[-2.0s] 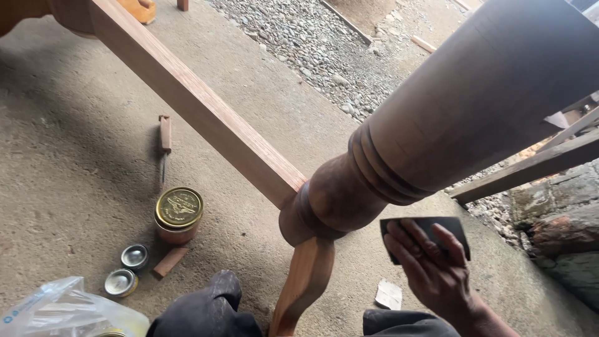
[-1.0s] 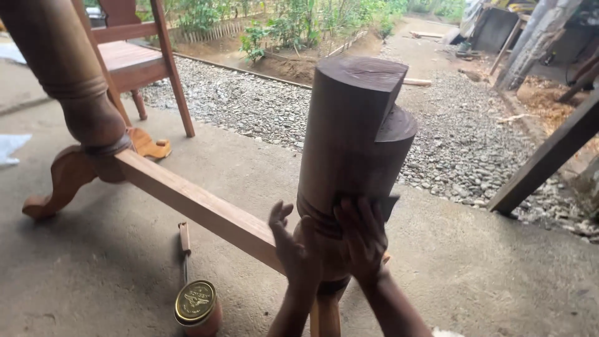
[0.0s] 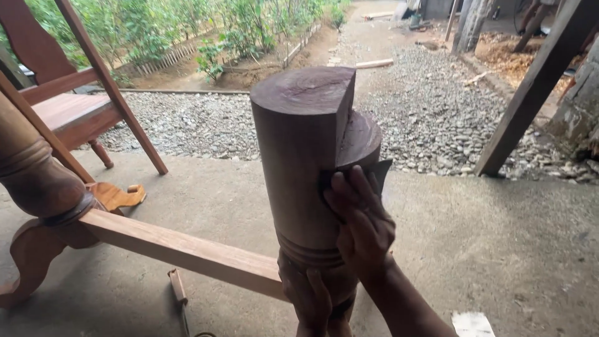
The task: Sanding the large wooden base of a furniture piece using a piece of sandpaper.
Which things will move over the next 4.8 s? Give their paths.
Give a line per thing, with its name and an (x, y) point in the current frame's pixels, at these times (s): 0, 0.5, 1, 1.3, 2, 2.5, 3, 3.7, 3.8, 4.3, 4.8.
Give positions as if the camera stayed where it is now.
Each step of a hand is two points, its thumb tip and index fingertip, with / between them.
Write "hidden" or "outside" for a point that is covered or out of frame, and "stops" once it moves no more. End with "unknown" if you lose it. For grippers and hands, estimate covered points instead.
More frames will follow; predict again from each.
dark sandpaper sheet: (358, 183) (364, 216) (367, 253) (368, 173) (342, 235) (346, 187) (328, 181) (323, 179) (351, 194) (365, 232) (325, 229)
left hand: (313, 267)/(283, 246) (310, 267)/(281, 247) (310, 266)/(281, 246) (315, 266)/(285, 244) (319, 268)/(286, 244) (346, 265)/(298, 240) (354, 267)/(295, 238) (352, 265)/(292, 240) (351, 264)/(289, 240) (351, 263)/(287, 240) (345, 266)/(294, 240)
right hand: (349, 213)/(334, 201) (349, 237)/(338, 223) (351, 273)/(341, 260) (331, 209)/(313, 184) (317, 259)/(299, 245) (318, 234)/(295, 214) (305, 233)/(286, 210) (307, 231)/(288, 212) (326, 242)/(307, 224) (330, 272)/(314, 254) (303, 275)/(292, 251)

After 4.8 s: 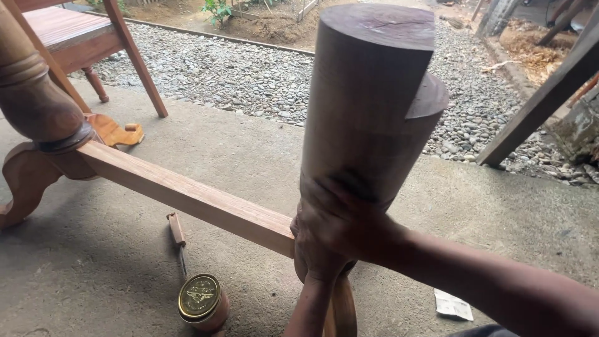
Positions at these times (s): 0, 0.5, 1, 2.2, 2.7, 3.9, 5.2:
dark sandpaper sheet: (349, 184) (421, 196) (421, 165) (406, 178) (412, 162) (405, 163) (429, 124)
left hand: (355, 226)/(308, 195) (378, 224)/(323, 197) (357, 212)/(333, 228) (345, 233)/(309, 216) (355, 230)/(311, 207) (357, 230)/(310, 206) (346, 255)/(300, 230)
right hand: (320, 226)/(312, 202) (409, 211)/(409, 189) (403, 183)/(399, 169) (383, 202)/(368, 187) (386, 187)/(374, 171) (377, 188)/(363, 174) (429, 148)/(428, 122)

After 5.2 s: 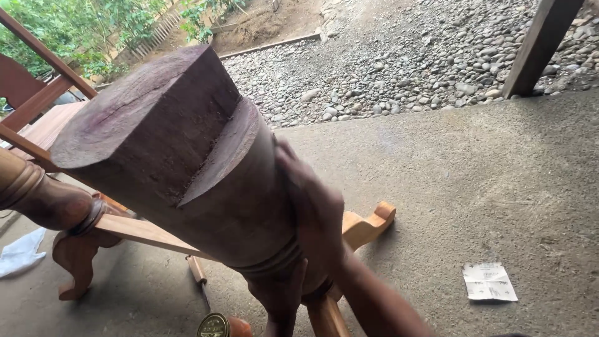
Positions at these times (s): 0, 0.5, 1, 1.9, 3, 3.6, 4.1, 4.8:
dark sandpaper sheet: (281, 161) (301, 205) (289, 175) (280, 193) (279, 283) (224, 231) (244, 267) (237, 237)
right hand: (290, 186)/(279, 159) (293, 221)/(282, 203) (284, 197)/(264, 176) (255, 251)/(235, 240) (274, 318)/(252, 305) (221, 269)/(213, 249) (240, 301)/(226, 287) (234, 273)/(230, 257)

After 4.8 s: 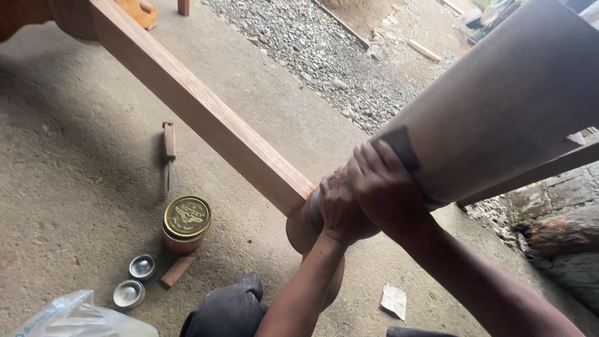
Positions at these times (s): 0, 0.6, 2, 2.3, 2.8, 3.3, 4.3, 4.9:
dark sandpaper sheet: (394, 152) (401, 169) (477, 190) (497, 219) (496, 172) (504, 210) (485, 169) (482, 200)
left hand: (381, 199)/(356, 163) (393, 202)/(357, 166) (394, 223)/(369, 180) (382, 221)/(366, 188) (384, 224)/(366, 196) (380, 223)/(365, 196) (369, 222)/(353, 189) (373, 223)/(357, 191)
right hand: (356, 176)/(356, 160) (351, 173)/(359, 162) (483, 189)/(476, 170) (502, 221)/(504, 199) (495, 185)/(491, 163) (504, 218)/(507, 194) (487, 172)/(481, 155) (486, 205)/(483, 183)

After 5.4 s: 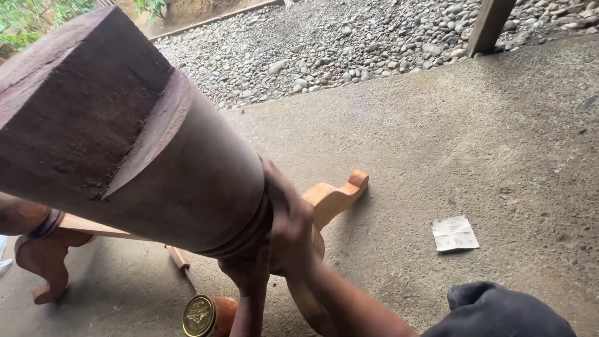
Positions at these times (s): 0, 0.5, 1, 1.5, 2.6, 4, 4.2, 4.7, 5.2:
dark sandpaper sheet: (271, 192) (258, 151) (269, 216) (257, 219) (239, 230) (286, 194) (231, 227) stops
left hand: (271, 241)/(239, 230) (269, 241)/(235, 231) (266, 234)/(222, 221) (273, 239)/(220, 221) (272, 236)/(236, 227) (276, 236)/(224, 221) (246, 224)/(210, 233) (259, 230)/(225, 228) (261, 233)/(226, 222)
right hand: (273, 190)/(265, 162) (260, 154)/(241, 146) (268, 239)/(257, 216) (257, 264)/(227, 265) (245, 266)/(214, 266) (276, 252)/(247, 248) (226, 269)/(195, 260) (224, 266)/(194, 258) (234, 264)/(200, 260)

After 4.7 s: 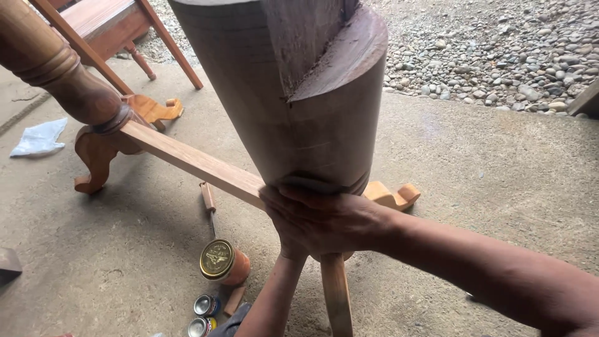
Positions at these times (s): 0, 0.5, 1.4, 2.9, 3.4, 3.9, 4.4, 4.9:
dark sandpaper sheet: (311, 185) (311, 186) (316, 198) (331, 195) (339, 198) (320, 198) (285, 191) (264, 163)
left hand: (313, 203)/(286, 189) (322, 205)/(291, 183) (317, 204)/(302, 187) (323, 208)/(291, 185) (311, 204)/(279, 179) (322, 211)/(264, 175) (320, 211)/(262, 168) (321, 216)/(266, 169)
right hand: (295, 221)/(270, 203) (302, 223)/(273, 208) (294, 228)/(273, 211) (310, 233)/(287, 220) (306, 247)/(283, 215) (298, 225)/(279, 206) (270, 210)/(261, 196) (253, 185)/(251, 173)

